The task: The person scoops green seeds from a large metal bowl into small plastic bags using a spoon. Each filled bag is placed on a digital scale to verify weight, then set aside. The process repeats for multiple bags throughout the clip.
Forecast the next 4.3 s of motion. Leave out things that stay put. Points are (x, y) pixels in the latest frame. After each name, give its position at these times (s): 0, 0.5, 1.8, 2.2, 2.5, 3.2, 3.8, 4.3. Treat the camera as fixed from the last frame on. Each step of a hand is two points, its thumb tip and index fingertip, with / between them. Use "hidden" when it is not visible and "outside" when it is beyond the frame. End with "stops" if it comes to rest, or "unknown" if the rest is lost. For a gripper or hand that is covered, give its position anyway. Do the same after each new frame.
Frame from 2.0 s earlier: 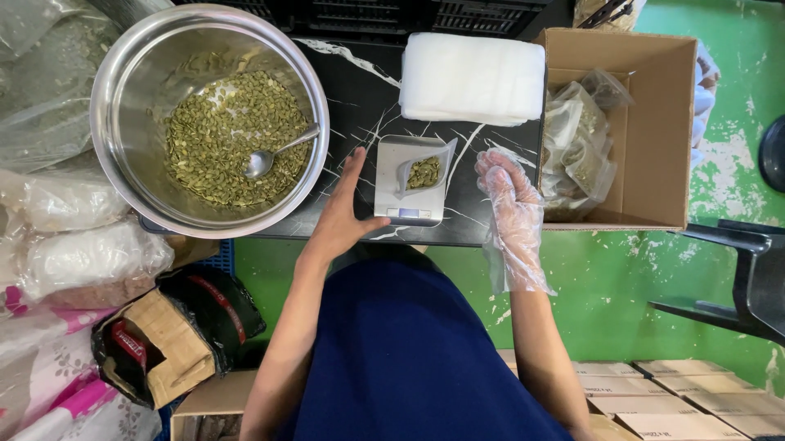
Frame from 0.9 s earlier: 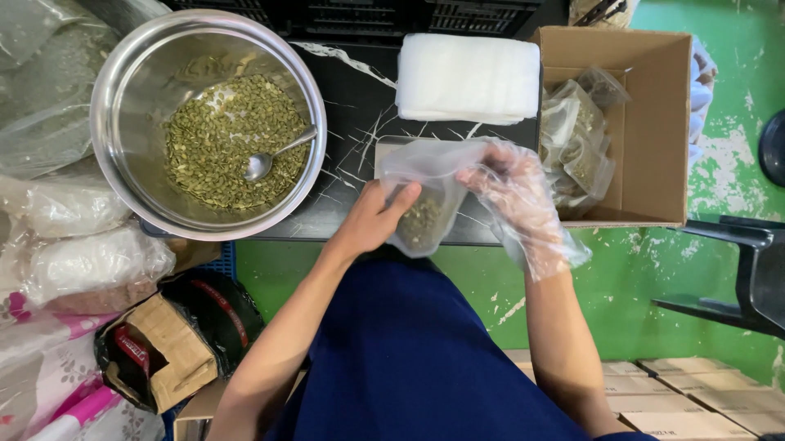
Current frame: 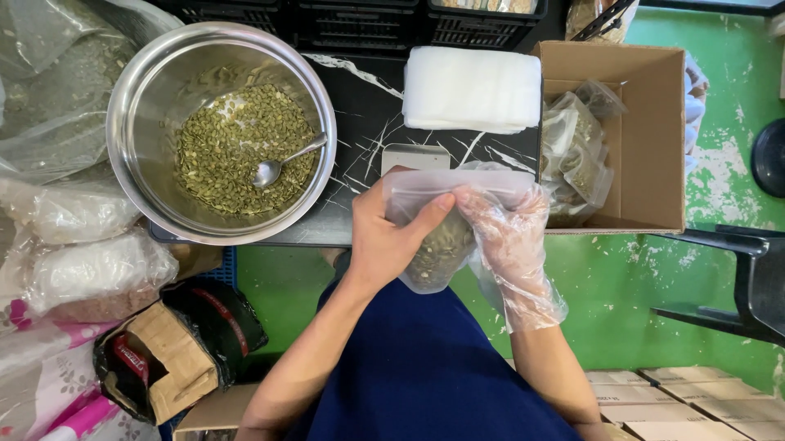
clear zip bag of green seeds: (442, 227) (443, 225) (445, 219) (448, 220) (550, 183) (590, 140) stops
translucent plastic zip bag: hidden hidden hidden hidden hidden (469, 87) (464, 121) (461, 166)
left hand: (455, 198)/(439, 187) (432, 194)/(426, 206) (422, 208)/(425, 210) (408, 193)/(432, 190) (323, 171)/(359, 152) (425, 91)/(388, 73) (464, 143)/(435, 135) (449, 172)/(444, 176)
right hand: (448, 200)/(461, 190) (456, 195)/(465, 186) (489, 207)/(477, 213) (497, 200)/(474, 223) (616, 181)/(589, 189) (646, 203)/(625, 211) (548, 152)/(497, 155) (498, 128)/(507, 128)

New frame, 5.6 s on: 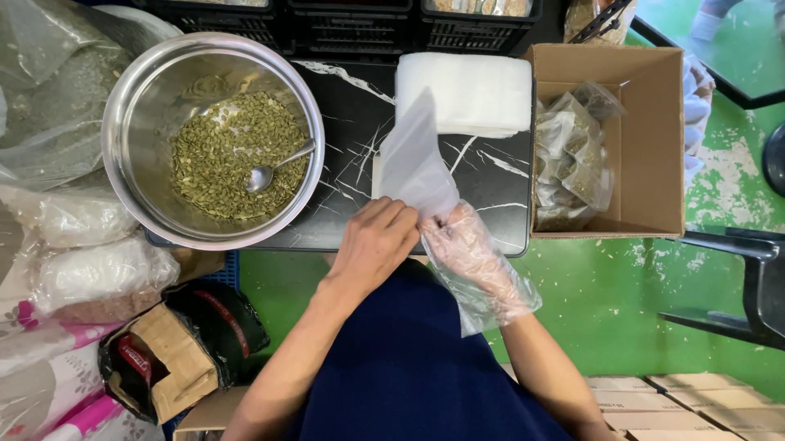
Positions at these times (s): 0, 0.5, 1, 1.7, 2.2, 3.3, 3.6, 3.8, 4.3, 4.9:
translucent plastic zip bag: (415, 159) (415, 147) (389, 124) (404, 165) (416, 174) (434, 236) (439, 235) (395, 210) (68, 239) outside
left hand: (412, 218)/(405, 233) (380, 202)/(387, 192) (416, 212)/(422, 179) (336, 154)/(328, 155) (357, 176)/(342, 184) (478, 273)/(501, 217) (478, 251)/(484, 208) (401, 217)/(401, 162) (61, 254)/(36, 181) outside
right hand: (400, 220)/(402, 217) (423, 174)/(428, 219) (418, 191)/(418, 208) (455, 172)/(449, 190) (471, 175)/(460, 193) (471, 249)/(479, 233) (484, 233)/(480, 226) (494, 159)/(483, 156) (318, 141)/(319, 142) (313, 169)/(315, 169)

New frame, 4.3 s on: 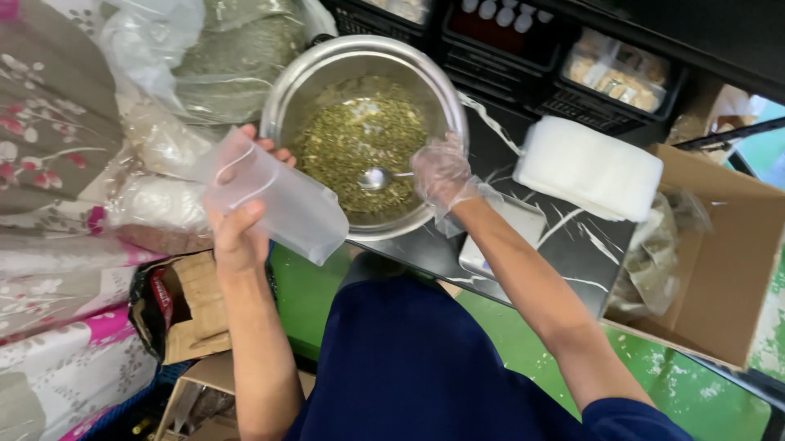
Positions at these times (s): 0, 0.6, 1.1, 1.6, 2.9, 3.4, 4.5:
translucent plastic zip bag: (276, 196) (218, 135) (228, 103) (342, 126) (260, 94) (344, 119) (273, 102)
metal spoon: (400, 175) (401, 180) (365, 142) (395, 99) (360, 143) (389, 90) (408, 101)
left hand: (262, 207)/(251, 131) (211, 143)/(208, 77) (261, 139)/(214, 47) (363, 166)/(345, 81) (292, 126)/(237, 48) (362, 159)/(339, 67) (306, 127)/(244, 54)
right hand: (434, 160)/(433, 161) (415, 182)/(415, 182) (383, 161)/(381, 159) (449, 133)/(451, 139) (393, 166)/(378, 158) (433, 127)/(436, 138) (425, 110)/(427, 114)

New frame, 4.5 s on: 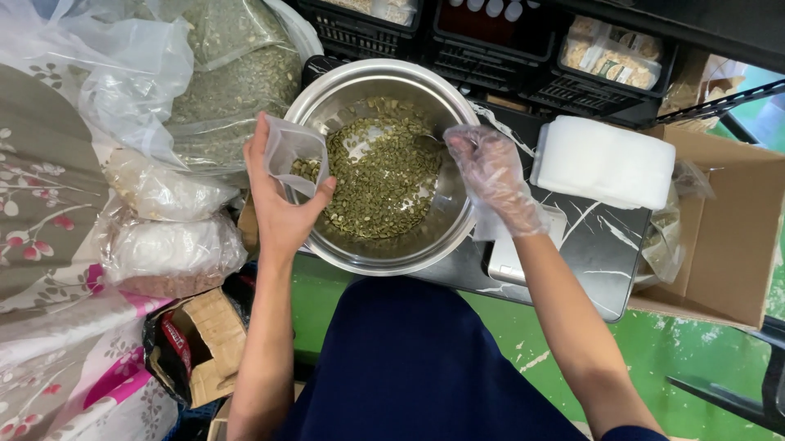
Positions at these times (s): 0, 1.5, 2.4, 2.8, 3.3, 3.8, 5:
translucent plastic zip bag: (297, 159) (337, 170) (313, 168) (296, 167) (292, 159) (380, 172) (294, 167)
metal spoon: (442, 142) (452, 134) (433, 134) (385, 175) (414, 165) (442, 176) (385, 188)
left hand: (333, 179)/(261, 115) (365, 193)/(310, 126) (348, 189)/(280, 131) (332, 185)/(253, 126) (332, 178)/(249, 115) (397, 198)/(353, 126) (331, 186)/(250, 124)
right hand: (448, 138)/(448, 140) (520, 118)/(490, 125) (462, 146)/(452, 137) (413, 175)/(401, 174) (461, 152)/(445, 154) (503, 172)/(471, 178) (424, 171)/(407, 176)

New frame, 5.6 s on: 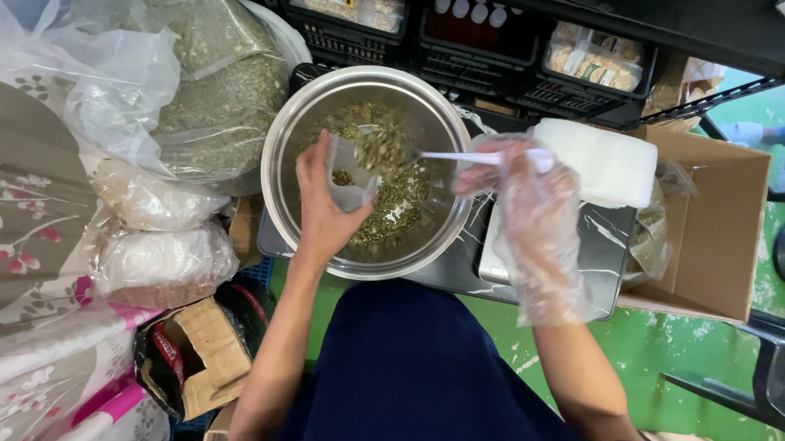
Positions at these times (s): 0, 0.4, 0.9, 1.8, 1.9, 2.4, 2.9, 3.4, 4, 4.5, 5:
translucent plastic zip bag: (348, 174) (328, 167) (272, 176) (347, 176) (363, 176) (302, 173) (268, 174) (286, 178) (357, 173) (305, 174) (273, 171)
metal spoon: (435, 156) (425, 125) (374, 190) (436, 160) (409, 177) (429, 205) (364, 177) (381, 146) (415, 158) (414, 137) (369, 196)
left hand: (369, 199)/(320, 131) (355, 192)/(301, 130) (306, 192)/(228, 137) (365, 200)/(323, 131) (376, 201)/(337, 131) (333, 196)/(273, 135) (301, 194)/(221, 131) (319, 200)/(253, 137) (376, 199)/(324, 132) (337, 200)/(278, 140) (303, 188)/(225, 127)
right hand: (502, 143)/(473, 151) (482, 140)/(452, 133) (397, 183)/(387, 184) (484, 144)/(457, 153) (445, 181)/(426, 179) (450, 178)/(442, 190) (396, 162)/(382, 167) (427, 135)/(408, 138) (480, 139)/(443, 149) (448, 138)/(440, 134) (399, 180)/(384, 185)

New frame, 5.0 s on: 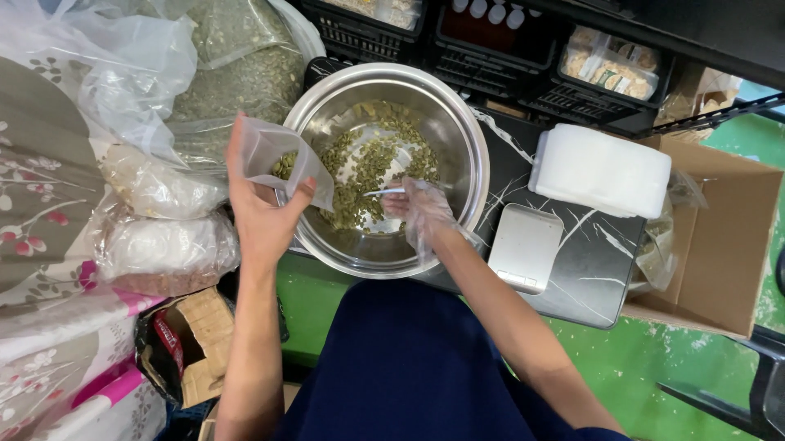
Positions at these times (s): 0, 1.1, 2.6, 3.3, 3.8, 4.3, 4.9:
translucent plastic zip bag: (285, 163) (365, 169) (508, 238) (582, 265) (600, 269) (600, 269) (580, 263)
metal spoon: (375, 192) (444, 166) (414, 198) stops
left hand: (314, 182)/(239, 116) (384, 201)/(348, 125) (512, 273)/(515, 184) (580, 313)/(584, 221) (520, 260)/(510, 193) (557, 277)/(531, 204) (559, 282)/(583, 224)
right hand: (407, 178)/(392, 182) (505, 206)/(476, 194) (548, 253)/(551, 228) (619, 276)/(611, 254) (691, 263)/(666, 246) (695, 270)/(676, 254) (687, 258)/(667, 242)

